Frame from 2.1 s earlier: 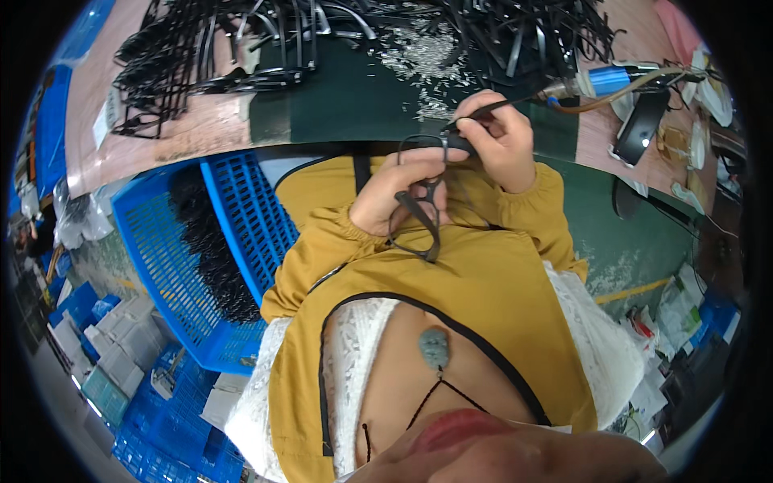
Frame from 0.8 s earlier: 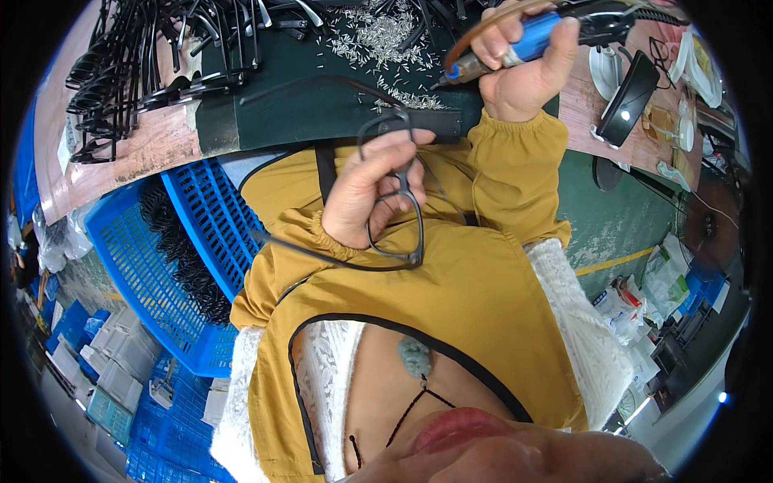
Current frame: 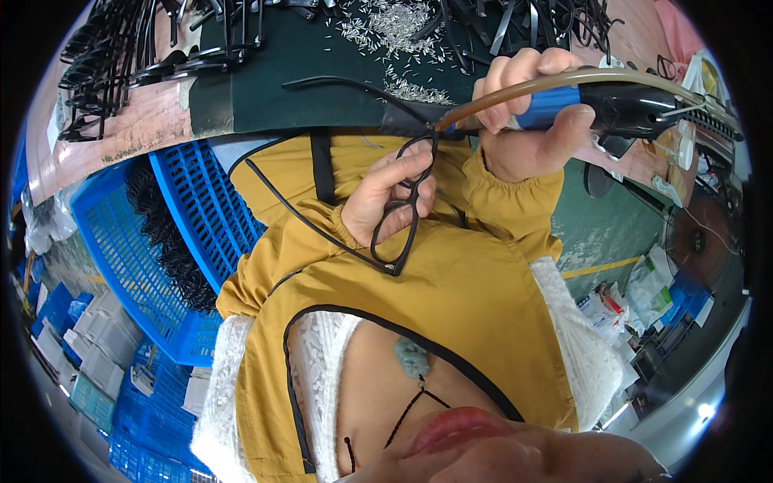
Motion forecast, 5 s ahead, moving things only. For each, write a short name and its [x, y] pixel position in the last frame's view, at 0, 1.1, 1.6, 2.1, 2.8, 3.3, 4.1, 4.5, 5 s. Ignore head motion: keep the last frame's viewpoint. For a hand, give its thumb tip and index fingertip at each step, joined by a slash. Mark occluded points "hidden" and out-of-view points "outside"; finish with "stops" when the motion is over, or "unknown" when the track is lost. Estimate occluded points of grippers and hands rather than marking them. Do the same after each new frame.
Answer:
blue and black electric screwdriver: [550, 105] [546, 62] [531, 68] [543, 63] [564, 96] [603, 69] [611, 76] stops
black eyeglass frame: [406, 200] [383, 186] [373, 182] [392, 193] [384, 180] [129, 205] hidden hidden hidden
black temple arm: [360, 87] [456, 190] [491, 178] [482, 171] [480, 175] hidden hidden hidden hidden
black temple arm: hidden hidden hidden hidden hidden hidden [550, 50] [604, 124] [512, 119]
left hand: [421, 152]/[426, 153] [394, 170]/[415, 153] [403, 160]/[411, 142] [405, 175]/[425, 151] [401, 168]/[416, 153] [135, 178]/[114, 174] [122, 29]/[107, 33] unknown
right hand: [593, 123]/[539, 56] [591, 33]/[526, 13] [602, 50]/[521, 9] [590, 40]/[519, 9] [591, 83]/[519, 56] [631, 64]/[598, 34] [550, 64]/[554, 49] [608, 127]/[604, 112] [501, 111]/[504, 107]

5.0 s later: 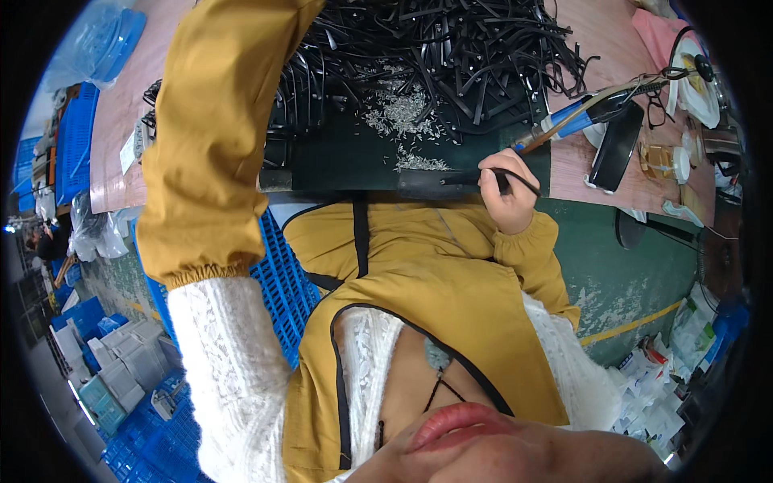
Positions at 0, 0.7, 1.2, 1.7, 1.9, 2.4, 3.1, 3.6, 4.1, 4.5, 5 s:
blue and black electric screwdriver: [570, 118] [570, 118] [570, 118] [570, 118] [570, 118] [570, 118] [570, 118] [570, 118] [570, 118] [560, 114] [520, 118]
black eyeglass frame: hidden hidden [369, 162] [400, 221] [403, 224] [362, 197] [399, 236] [406, 237] [399, 230] [392, 209] [417, 246]
black temple arm: [493, 174] [493, 170] [477, 163] [451, 154] [465, 157] [442, 157] [407, 280] [441, 254] [375, 236] [345, 268] [351, 254]
black temple arm: hidden hidden hidden hidden hidden hidden [457, 153] [430, 157] [408, 149] [375, 134] [380, 158]
left hand: outside outside [381, 148]/[370, 125] [424, 222]/[396, 196] [432, 223]/[403, 202] [377, 189]/[351, 162] [399, 187]/[431, 205] [417, 204]/[441, 207] [408, 191]/[436, 191] [391, 165]/[412, 149] [426, 205]/[443, 209]
right hand: [485, 169]/[485, 165] [476, 169]/[474, 160] [449, 169]/[449, 163] [437, 158]/[437, 151] [434, 160]/[435, 157] [432, 169]/[421, 146] [436, 160]/[434, 154] [422, 172]/[423, 166] [495, 159]/[487, 140] [582, 88]/[562, 72] [561, 101]/[518, 81]

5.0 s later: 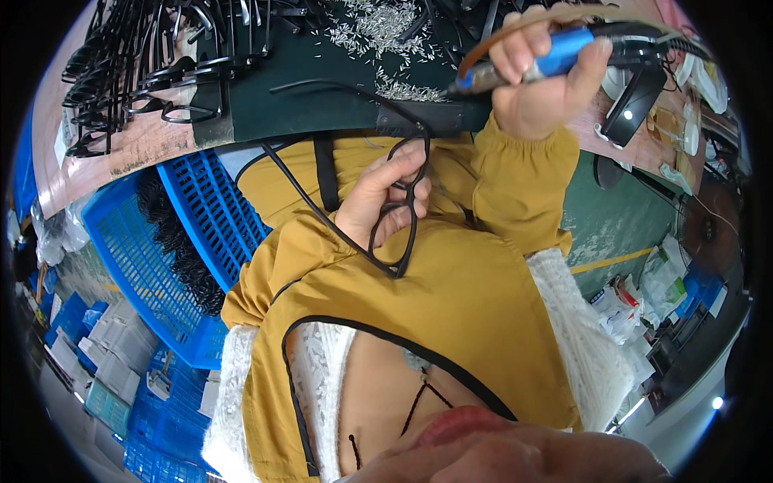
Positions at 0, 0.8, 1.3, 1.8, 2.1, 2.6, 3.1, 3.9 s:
blue and black electric screwdriver: [563, 52] [525, 82] [565, 70] [574, 57] [574, 57] [571, 55] [529, 100] [562, 29]
black eyeglass frame: [403, 199] [400, 196] [396, 203] [396, 202] [395, 200] [407, 200] [405, 197] [341, 125]
black temple arm: [320, 215] [351, 223] [388, 209] [409, 212] [407, 211] [393, 209] [388, 204] hidden
black temple arm: [350, 88] [345, 88] [359, 71] [412, 58] [418, 54] [363, 72] [355, 83] hidden
left hand: [415, 148]/[434, 151] [403, 127]/[432, 147] [413, 143]/[436, 144] [416, 141]/[424, 152] [420, 138]/[419, 155] [419, 135]/[442, 147] [413, 136]/[440, 147] [367, 127]/[357, 67]
right hand: [616, 45]/[561, 6] [584, 94]/[508, 55] [592, 79]/[556, 51] [406, 107]/[413, 93] [414, 99]/[417, 93] [603, 66]/[581, 29] [579, 112]/[527, 56] outside

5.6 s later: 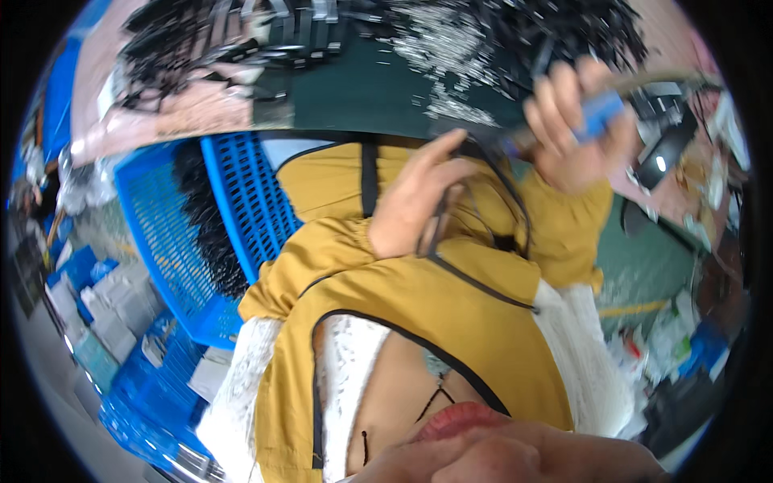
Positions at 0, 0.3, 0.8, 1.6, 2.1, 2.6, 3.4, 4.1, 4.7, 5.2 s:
blue and black electric screwdriver: [598, 115] [636, 105] [626, 80] [644, 109] stops
black eyeglass frame: [443, 203] [289, 171] [270, 48] hidden hidden hidden hidden hidden hidden hidden
black eyeglass frame: hidden hidden hidden hidden hidden hidden [416, 181] [408, 166] [358, 134] [423, 191]
black temple arm: hidden hidden hidden hidden hidden [698, 219] [522, 113] [502, 123] [446, 176] [439, 202]
left hand: [440, 186]/[465, 169] [302, 167]/[290, 153] [237, 63]/[221, 45] outside outside outside [448, 193]/[422, 159] [428, 148]/[404, 117] [351, 87]/[382, 84] [446, 155]/[471, 163]
right hand: [644, 114]/[588, 79] [655, 96]/[625, 77] [646, 86]/[620, 60] [631, 83]/[628, 70] [638, 67]/[636, 60] [707, 227]/[703, 197] [484, 117]/[484, 111] [474, 130]/[472, 114] outside [474, 114]/[477, 106]

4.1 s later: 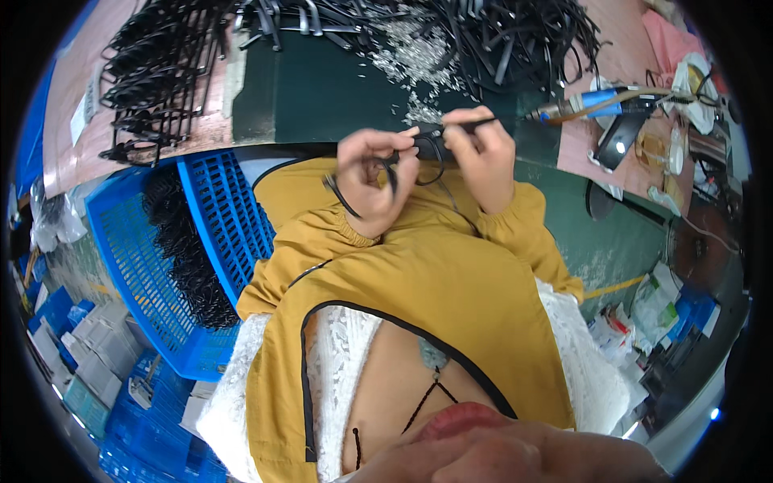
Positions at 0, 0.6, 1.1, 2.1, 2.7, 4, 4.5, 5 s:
blue and black electric screwdriver: [600, 103] [600, 103] [600, 103] [595, 98] [566, 95] [554, 86] [541, 94] [548, 83]
black eyeglass frame: [393, 171] [343, 145] [406, 194] [391, 160] [426, 211] [445, 184] [429, 211] [420, 203]
black temple arm: [473, 124] [429, 177] [422, 203] [334, 191] [363, 213] hidden hidden hidden
black temple arm: hidden hidden [482, 108] [306, 55] [386, 111] hidden hidden hidden
left hand: [409, 153]/[386, 126] [337, 101]/[362, 97] [425, 158]/[447, 165] [402, 116]/[418, 100] [440, 164]/[452, 167] [442, 165]/[458, 141] [426, 195]/[455, 164] [420, 185]/[447, 166]
right hand: [449, 133]/[446, 119] outside [447, 119]/[449, 111] [611, 77]/[593, 55] [603, 83]/[566, 53] [595, 63]/[552, 46] [579, 73]/[528, 50] [579, 57]/[541, 44]

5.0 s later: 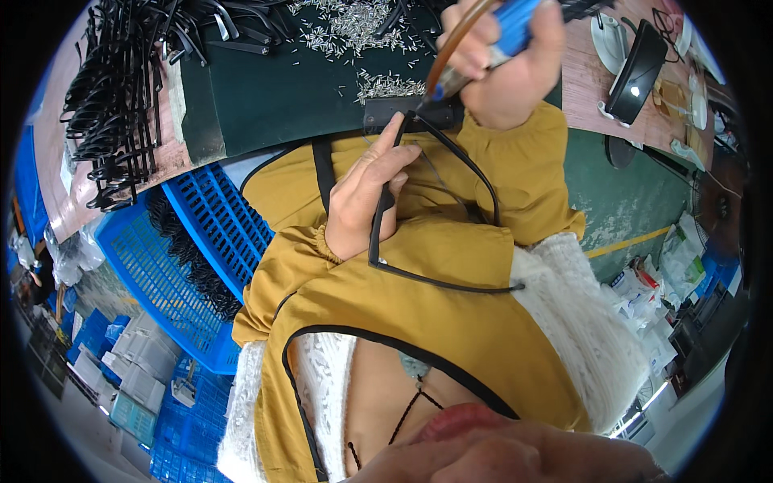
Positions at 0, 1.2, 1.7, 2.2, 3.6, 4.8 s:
blue and black electric screwdriver: [515, 24] [503, 41] [524, 19] [598, 39] stops
black eyeglass frame: [386, 193] [392, 198] [291, 173] [195, 117] hidden [196, 118]
black eyeglass frame: hidden hidden hidden hidden [242, 30] [369, 190]
black temple arm: hidden hidden hidden outside [605, 122] [437, 94]
left hand: [387, 171]/[409, 147] [396, 178]/[416, 149] [315, 136]/[325, 111] [160, 104]/[218, 130] outside [403, 179]/[362, 156]
right hand: outside [552, 11]/outside [566, 3]/outside outside [598, 104]/[563, 95] [401, 103]/[398, 93]

